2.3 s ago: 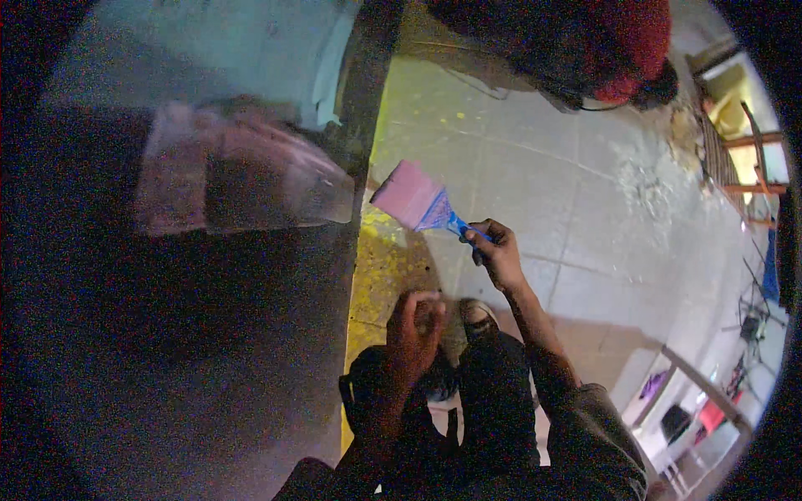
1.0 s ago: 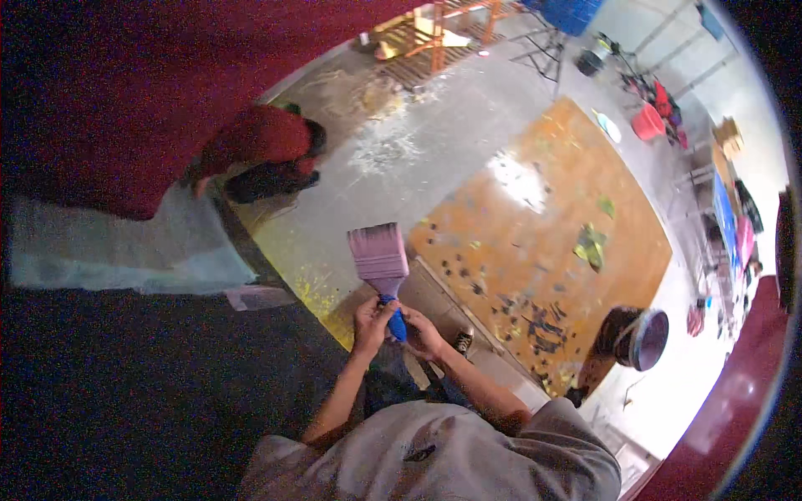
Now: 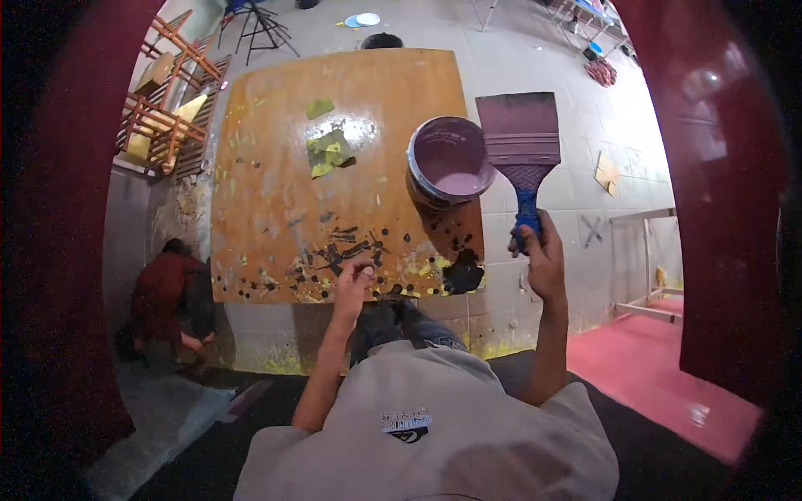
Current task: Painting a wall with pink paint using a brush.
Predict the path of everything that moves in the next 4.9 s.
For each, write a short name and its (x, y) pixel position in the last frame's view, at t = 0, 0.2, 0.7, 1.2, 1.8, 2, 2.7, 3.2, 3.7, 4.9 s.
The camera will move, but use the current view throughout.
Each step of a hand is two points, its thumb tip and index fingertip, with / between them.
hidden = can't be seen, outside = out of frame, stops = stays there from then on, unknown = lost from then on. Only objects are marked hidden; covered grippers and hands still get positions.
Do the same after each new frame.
wide paintbrush with blue handle: (524, 169) (539, 172) (501, 144) (448, 160) (447, 162) (445, 151) (455, 152) (495, 222) (526, 296) (552, 231)
bucket of pink paint: (449, 163) (449, 163) (449, 163) (439, 170) (449, 170) (456, 166) (474, 159) (532, 228) (566, 320) (552, 241)
left hand: (369, 267)/(374, 262) (408, 242)/(406, 235) (441, 207)/(429, 201) (429, 221)/(428, 216) (444, 216)/(445, 208) (451, 203)/(453, 194) (468, 147)/(458, 145) (547, 216)/(517, 219) (572, 286)/(554, 303) (536, 246)/(533, 265)
right hand: (519, 230)/(514, 223) (553, 224)/(547, 229) (545, 158)/(547, 162) (460, 158)/(462, 152) (459, 150)/(448, 144) (453, 149)/(441, 143) (469, 156)/(450, 151) (505, 216)/(486, 219) (530, 283)/(522, 300) (556, 231)/(557, 247)

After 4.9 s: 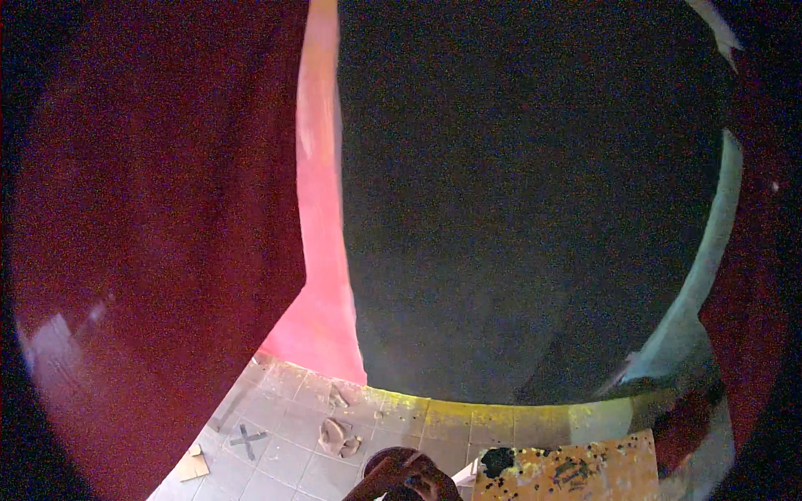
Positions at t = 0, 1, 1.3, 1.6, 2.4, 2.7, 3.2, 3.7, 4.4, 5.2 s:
wide paintbrush with blue handle: (415, 481) (452, 494) hidden hidden hidden hidden (489, 497) (494, 481) (479, 482) (489, 463)
bucket of pink paint: (399, 473) (443, 491) (468, 495) (487, 498) outside (470, 500) (475, 490) (483, 479) (468, 478) (475, 474)
left hand: (418, 474)/(427, 460) (453, 484)/(454, 470) (474, 489)/(474, 475) (492, 490)/(491, 478) (486, 494)/(482, 489) (488, 493)/(483, 488) (486, 485)/(481, 483) (487, 474)/(489, 467) (478, 467)/(480, 464) (474, 462)/(477, 458)
right hand: (412, 479)/(412, 467) (456, 495)/(453, 485) (468, 499)/(462, 489) outside/(467, 494) outside outside outside/(486, 493) (497, 490)/(501, 479) (483, 479)/(492, 473) (496, 457)/(504, 450)

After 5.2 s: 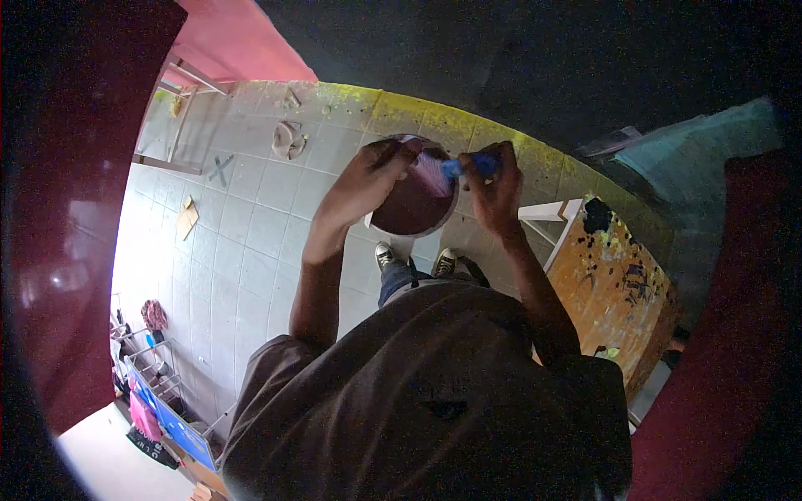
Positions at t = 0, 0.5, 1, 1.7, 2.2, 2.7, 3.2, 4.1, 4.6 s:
wide paintbrush with blue handle: (445, 170) (448, 168) (440, 169) (441, 162) (463, 171) (479, 175) (479, 177) (500, 151) (484, 154)
bucket of pink paint: (409, 187) (432, 161) (424, 157) (424, 149) (436, 159) (452, 167) (454, 168) (470, 133) (467, 144)
left hand: (408, 156)/(420, 152) (433, 145)/(444, 139) (433, 163)/(442, 147) (435, 147)/(441, 140) (443, 157)/(451, 149) (448, 170)/(455, 153) (456, 167)/(467, 151) (475, 131)/(478, 126) (466, 142)/(464, 142)
right hand: (459, 162)/(479, 154) (456, 170)/(460, 162) (443, 172)/(450, 164) (445, 168)/(451, 162) (472, 173)/(476, 169) (486, 185)/(488, 176) (485, 184)/(486, 176) (508, 175)/(515, 171) (491, 167)/(493, 159)

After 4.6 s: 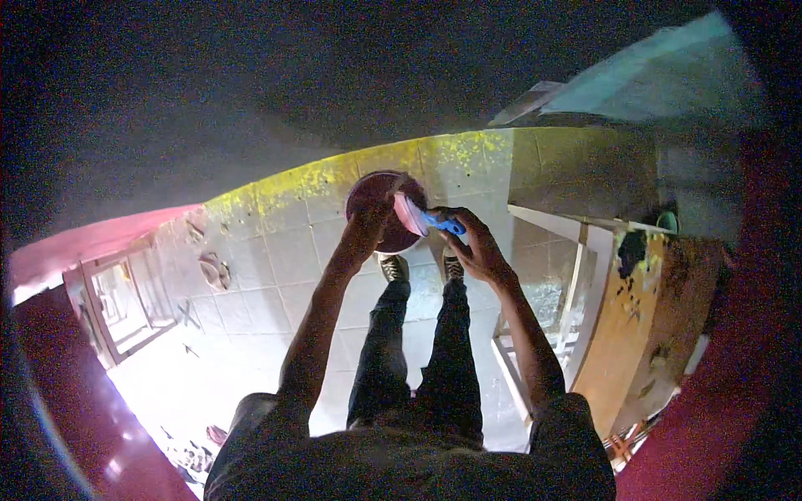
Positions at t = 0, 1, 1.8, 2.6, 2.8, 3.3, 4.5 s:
wide paintbrush with blue handle: (422, 218) (401, 195) (382, 188) (384, 199) stops
left hand: (384, 209)/(385, 201) (392, 216)/(385, 196) (370, 199)/(369, 196) (365, 177)/(368, 185) (366, 183)/(367, 185) (357, 183)/(361, 188) (358, 182)/(364, 188)
right hand: (445, 235)/(443, 215) (413, 183)/(412, 175) (383, 179)/(380, 171) (384, 194)/(381, 188) (385, 196)/(382, 190) (384, 198)/(382, 192) (390, 188)/(391, 182)

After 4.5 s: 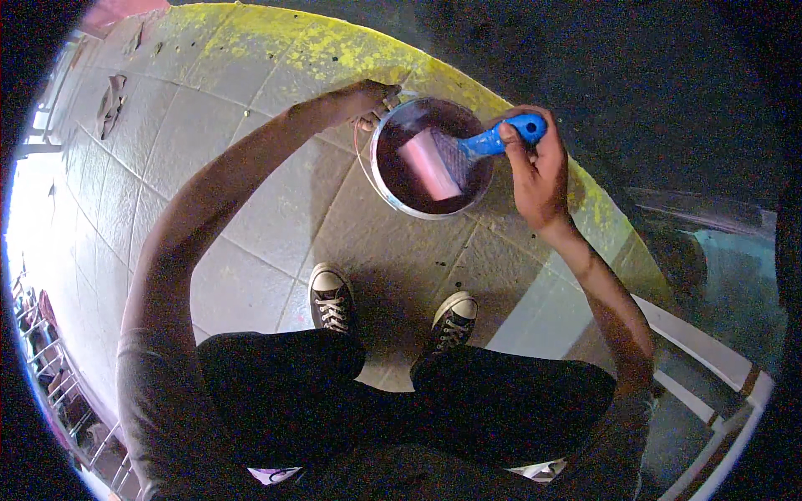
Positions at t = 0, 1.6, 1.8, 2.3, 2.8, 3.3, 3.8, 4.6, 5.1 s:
wide paintbrush with blue handle: (461, 152) (471, 156) (477, 153) (473, 155) (492, 134) (490, 145) (469, 144) (476, 134) (562, 210)
bucket of pink paint: (431, 159) (431, 159) (431, 159) (431, 159) (431, 159) (431, 159) (433, 157) (433, 163) (465, 192)
left hand: (398, 88)/(397, 108) (395, 93)/(396, 109) (393, 95)/(393, 111) (378, 102)/(372, 99) (361, 102)/(358, 96) (393, 89)/(393, 104) (402, 100)/(411, 122) (405, 96)/(417, 127) (421, 143)/(439, 164)
right hand: (504, 126)/(509, 118) (509, 118)/(514, 117) (516, 112)/(518, 113) (510, 117)/(512, 115) (547, 101)/(543, 99) (541, 126)/(540, 111) (506, 114)/(511, 106) (519, 109)/(515, 116) (608, 209)/(602, 203)

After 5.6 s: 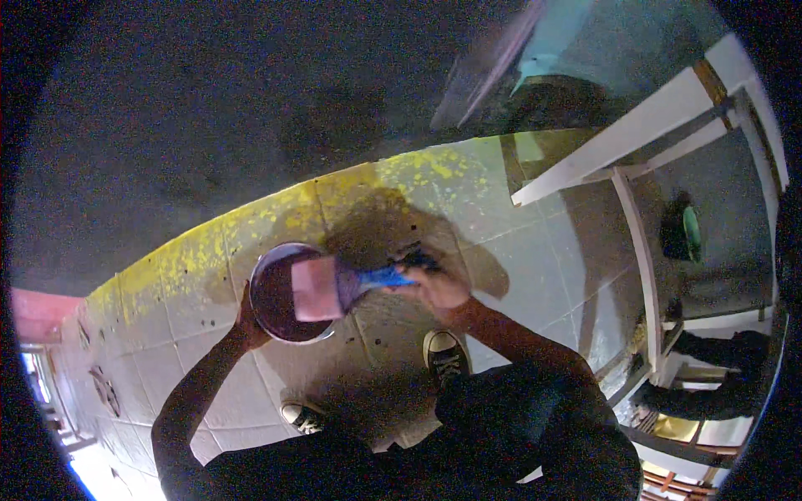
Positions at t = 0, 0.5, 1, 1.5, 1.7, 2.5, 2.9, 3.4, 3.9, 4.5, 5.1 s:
wide paintbrush with blue handle: (351, 283) (358, 288) (389, 259) (474, 170) (482, 165) (468, 150) (475, 131) (503, 92) (529, 54) (565, 39) (533, 10)
bucket of pink paint: (297, 293) (317, 292) (311, 290) stops
left hand: (280, 294)/(289, 273) (374, 305)/(346, 247) (287, 289)/(303, 284) (181, 296)/(207, 307) (205, 316)/(224, 333) (240, 341)/(241, 337) (248, 345)/(250, 348) (250, 342)/(253, 343) (256, 339)/(257, 338) (260, 332)/(261, 333) (260, 343)/(261, 333)
right hand: (405, 277)/(397, 264) (418, 324)/(398, 296) (442, 299)/(423, 273) (488, 198)/(484, 198) (489, 185)/(487, 186) (473, 161)/(472, 165) (483, 148)/(484, 149) (517, 108)/(516, 109) (546, 75)/(545, 76) (590, 66)/(582, 66) (545, 48)/(545, 49)

